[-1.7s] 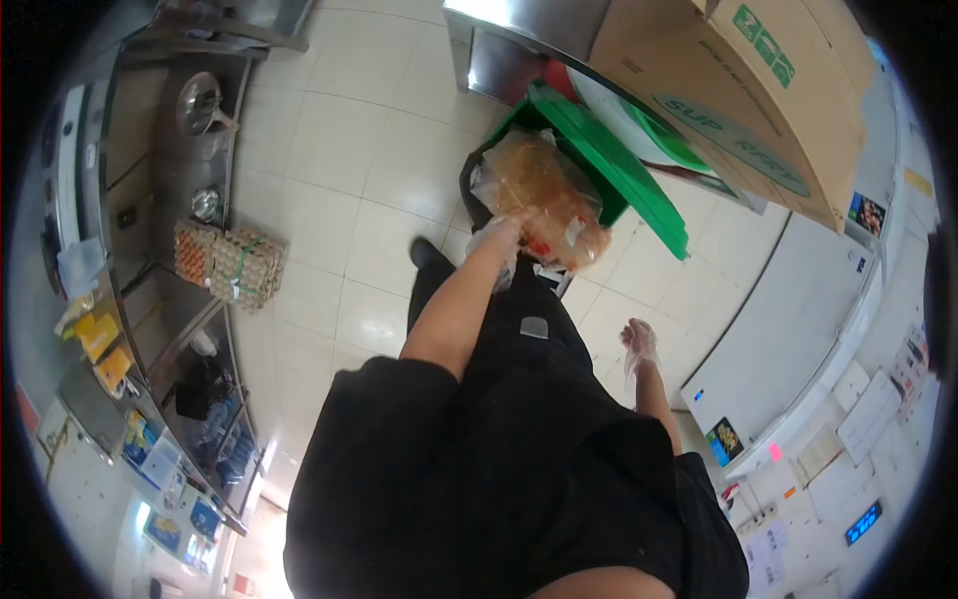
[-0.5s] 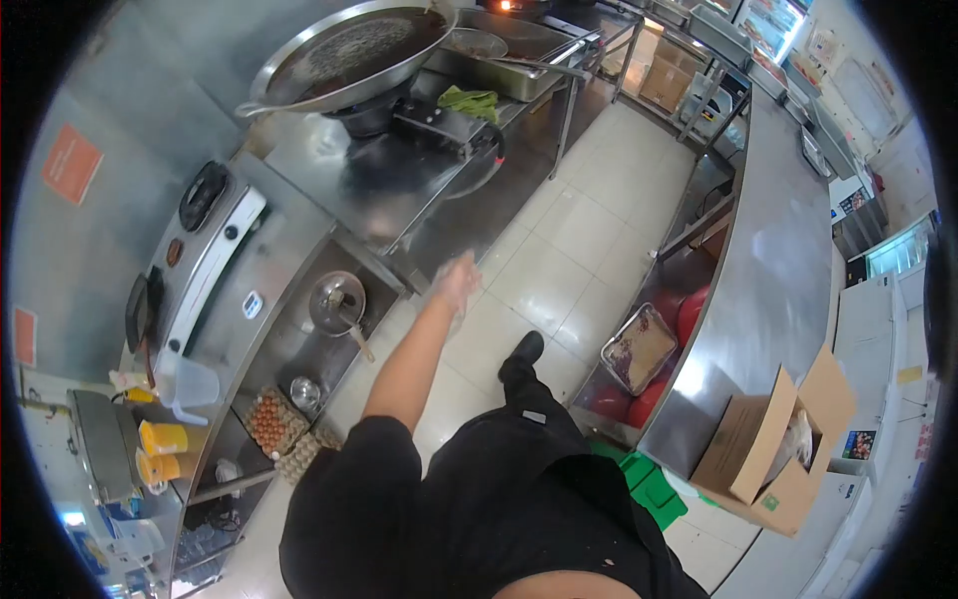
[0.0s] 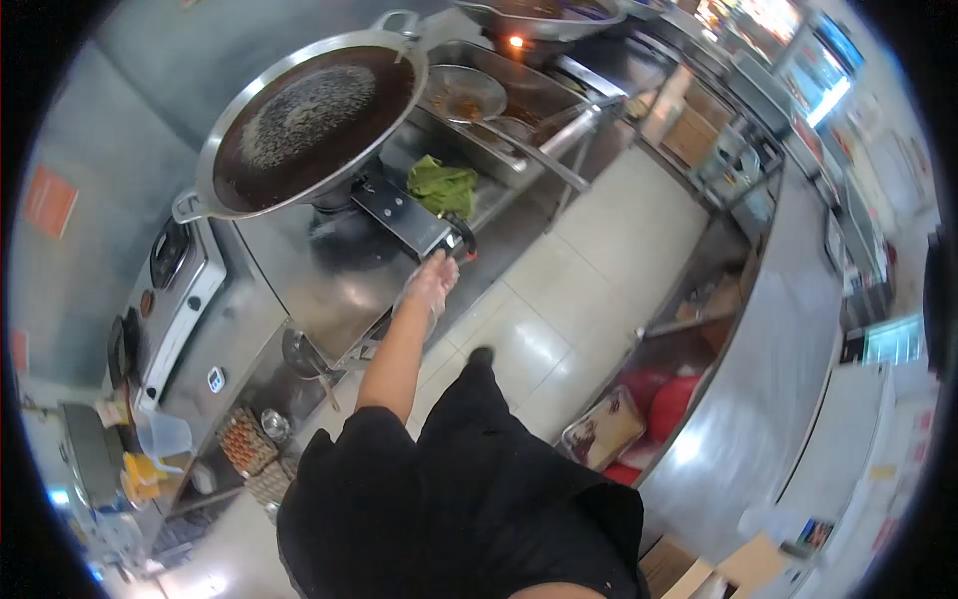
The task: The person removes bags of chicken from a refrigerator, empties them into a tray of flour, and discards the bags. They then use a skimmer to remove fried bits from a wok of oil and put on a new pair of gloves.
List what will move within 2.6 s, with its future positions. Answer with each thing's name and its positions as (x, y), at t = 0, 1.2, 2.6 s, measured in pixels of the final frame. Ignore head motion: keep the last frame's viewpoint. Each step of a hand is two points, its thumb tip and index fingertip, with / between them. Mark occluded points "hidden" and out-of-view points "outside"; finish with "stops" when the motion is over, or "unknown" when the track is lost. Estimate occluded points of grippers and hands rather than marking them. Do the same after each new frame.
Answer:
left hand: (440, 246)/(444, 253) (439, 254)/(444, 253) (427, 261)/(437, 255)
right hand: (602, 460)/(600, 462) (581, 88)/(586, 83) (571, 106)/(579, 104)

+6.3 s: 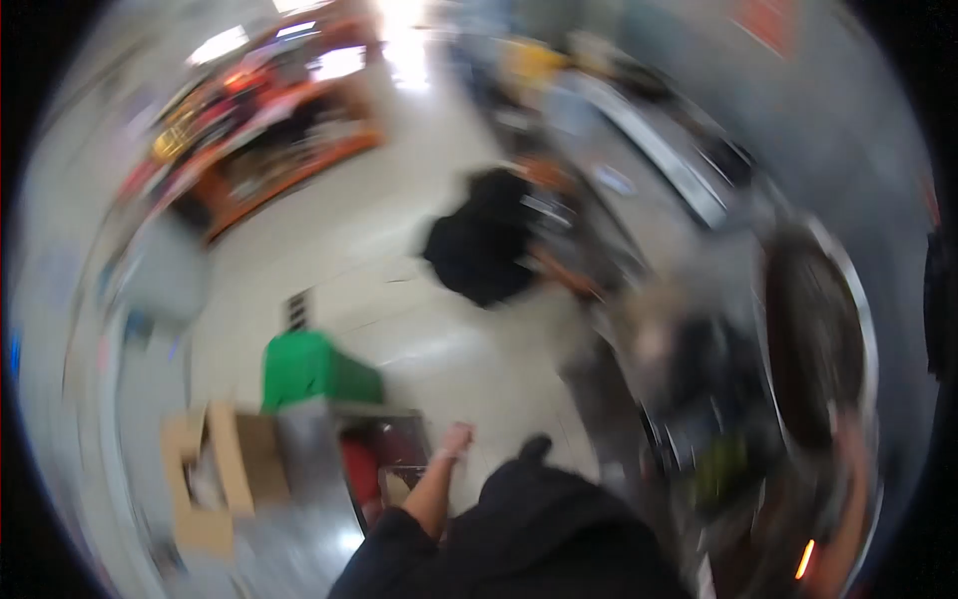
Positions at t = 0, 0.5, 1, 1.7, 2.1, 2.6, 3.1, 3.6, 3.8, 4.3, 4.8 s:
fine mesh skimmer with wire handle: hidden (791, 304) (792, 293) (823, 303) (827, 306) (828, 308) (835, 305) (836, 328) (852, 330) (854, 412) (789, 566)
left hand: (470, 428)/(470, 433) (460, 468)/(452, 465) (467, 426)/(468, 436) (473, 412)/(473, 422) (472, 420)/(471, 426) (477, 417)/(477, 425) (480, 420)/(478, 425) (491, 420)/(486, 430) (501, 415)/(497, 420) (533, 422)/(528, 427) (566, 456)/(560, 459)
right hand: (837, 422)/(838, 408) (825, 412)/(821, 426) (823, 407)/(817, 421) (825, 425)/(824, 419) (820, 446)/(824, 431) (827, 443)/(826, 437) (835, 441)/(832, 438) (827, 465)/(829, 454) (828, 466)/(828, 468) (803, 554)/(807, 543) outside

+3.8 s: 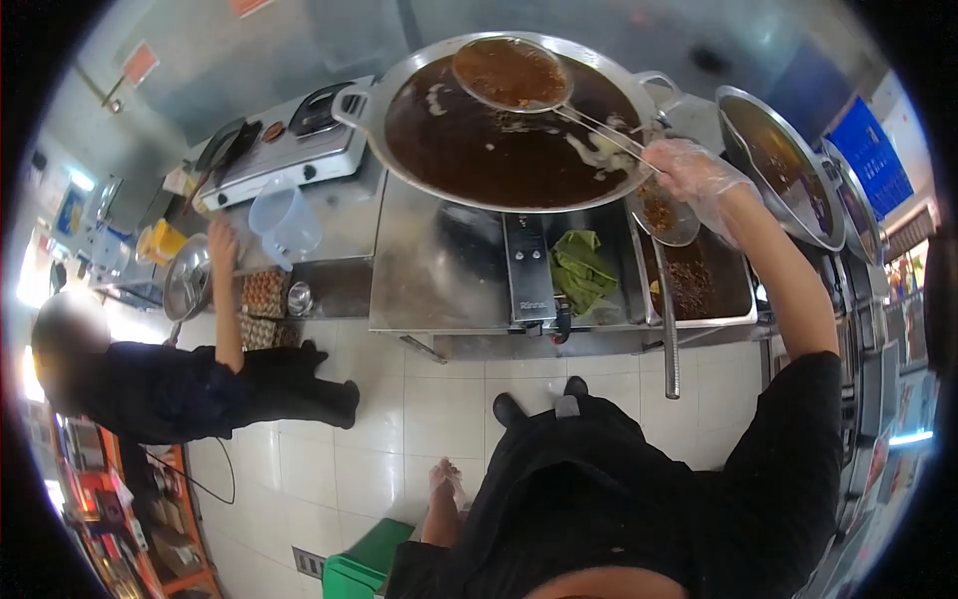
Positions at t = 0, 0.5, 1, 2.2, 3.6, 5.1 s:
fine mesh skimmer with wire handle: (512, 75) (581, 110) (737, 228) (630, 35) (429, 137) (582, 96)
left hand: (444, 452)/(448, 457) (462, 428)/(464, 434) (508, 410)/(509, 416) (451, 420)/(454, 421) (442, 473)/(449, 477) (438, 439)/(443, 447)
right hand: (647, 164)/(650, 164) (735, 225)/(724, 215) (818, 313)/(818, 308) (756, 179)/(747, 152) (563, 156)/(574, 168) (725, 230)/(718, 218)

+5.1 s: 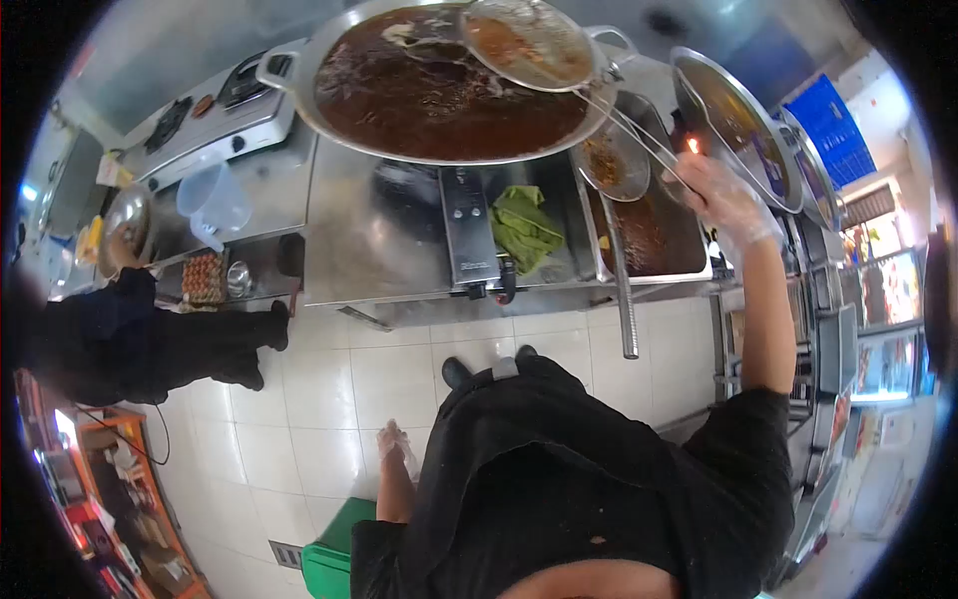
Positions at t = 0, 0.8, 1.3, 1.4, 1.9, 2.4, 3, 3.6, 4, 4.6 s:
fine mesh skimmer with wire handle: (528, 43) (688, 204) (665, 172) (636, 166) (610, 170) (610, 170) hidden hidden hidden hidden
round brown patty: (202, 106) (202, 106) (202, 106) (202, 106) (202, 106) (202, 106) (202, 106) (195, 104) (190, 102) (148, 138)
left hand: (389, 414)/(396, 421) (385, 383)/(385, 389) (391, 398)/(395, 406) (382, 394)/(387, 402) (377, 436)/(380, 439) (175, 310)/(182, 308) (159, 130)/(161, 132) (215, 105)/(210, 97) (199, 100)/(197, 100) (138, 128)/(151, 127)
right hand: (686, 183)/(678, 171) (739, 323)/(739, 331) (704, 291)/(704, 299) (683, 269)/(680, 275) (594, 262)/(595, 244) (405, 316)/(409, 298) (305, 256)/(315, 240) (382, 296)/(370, 303) (263, 231)/(275, 220) (130, 170)/(135, 144)

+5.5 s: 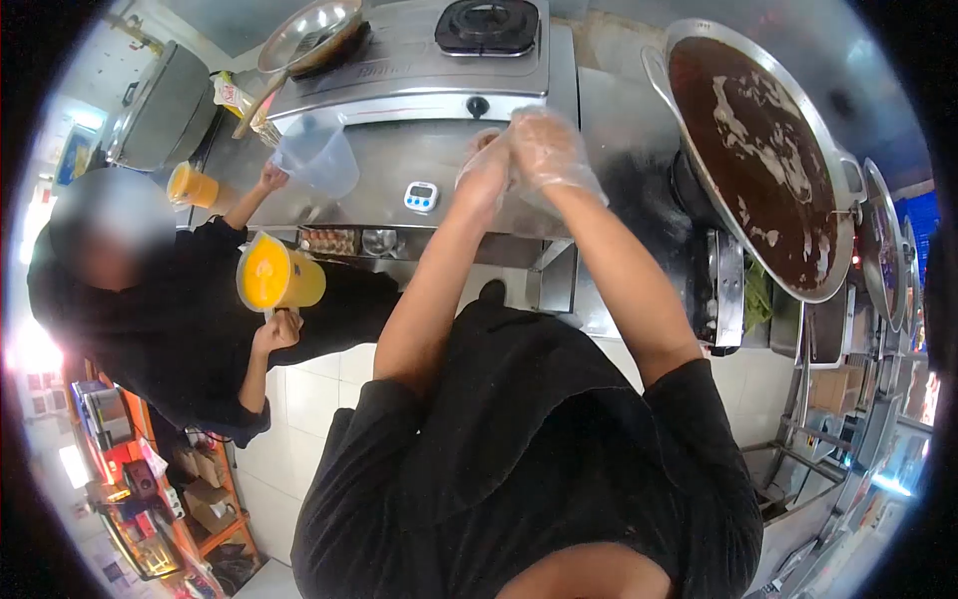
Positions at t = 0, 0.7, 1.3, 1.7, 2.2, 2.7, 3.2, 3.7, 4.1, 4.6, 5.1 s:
round brown patty: (485, 144) (455, 178) (545, 207) (537, 256) (553, 311) (562, 349) (657, 390) (636, 449) (679, 492) (693, 533) (724, 519)
left hand: (515, 141)/(506, 135) (467, 161)/(473, 162) (552, 202)/(553, 185) (557, 264)/(553, 229) (558, 323)/(559, 287) (582, 352)/(590, 331) (681, 380)/(686, 387) (655, 452)/(649, 458) (686, 502)/(688, 496) (699, 536)/(700, 536) (731, 525)/(732, 523)
right hand: (525, 128)/(528, 130) (487, 214)/(497, 215) (569, 233)/(568, 233) (560, 278)/(559, 273) (591, 327)/(593, 312) (623, 366)/(625, 362) (668, 420)/(677, 414) (658, 496)/(660, 501) (679, 536)/(677, 533) (688, 558)/(685, 553) (718, 544)/(718, 536)

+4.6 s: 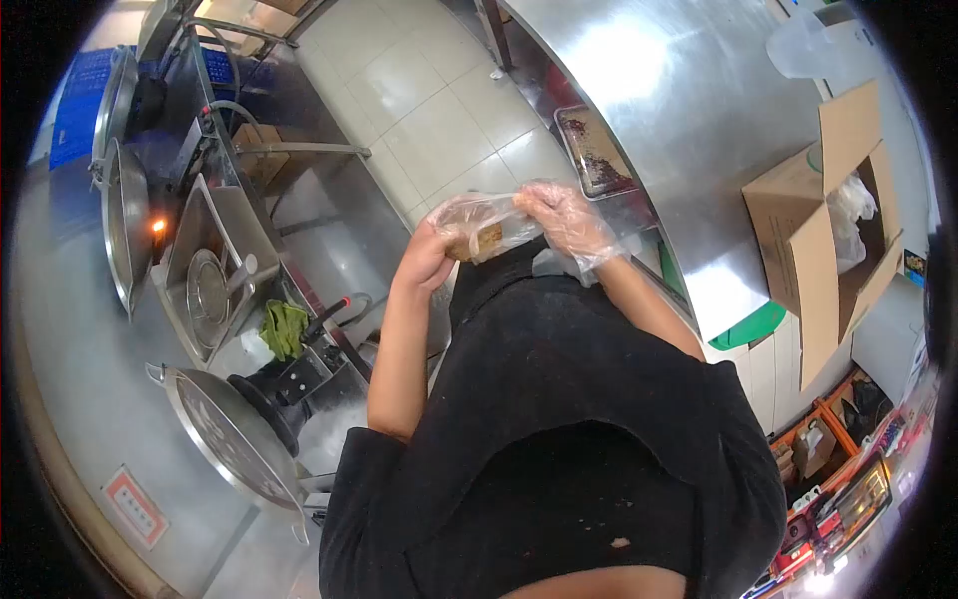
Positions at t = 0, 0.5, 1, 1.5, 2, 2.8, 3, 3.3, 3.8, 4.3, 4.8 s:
round brown patty: (476, 238) (432, 123) (413, 68) (515, 79) (551, 77) hidden hidden hidden hidden hidden hidden
left hand: (470, 223)/(476, 197) (431, 106)/(432, 92) (409, 54)/(404, 43) (375, 198)/(379, 207) (388, 186)/(391, 198) (331, 29)/(336, 31) outside outside outside outside outside
right hand: (519, 199)/(519, 205) (482, 71)/(474, 78) (412, 50)/(418, 57) (516, 68)/(516, 69) (546, 79)/(546, 75) outside/(341, 1) outside outside outside outside outside

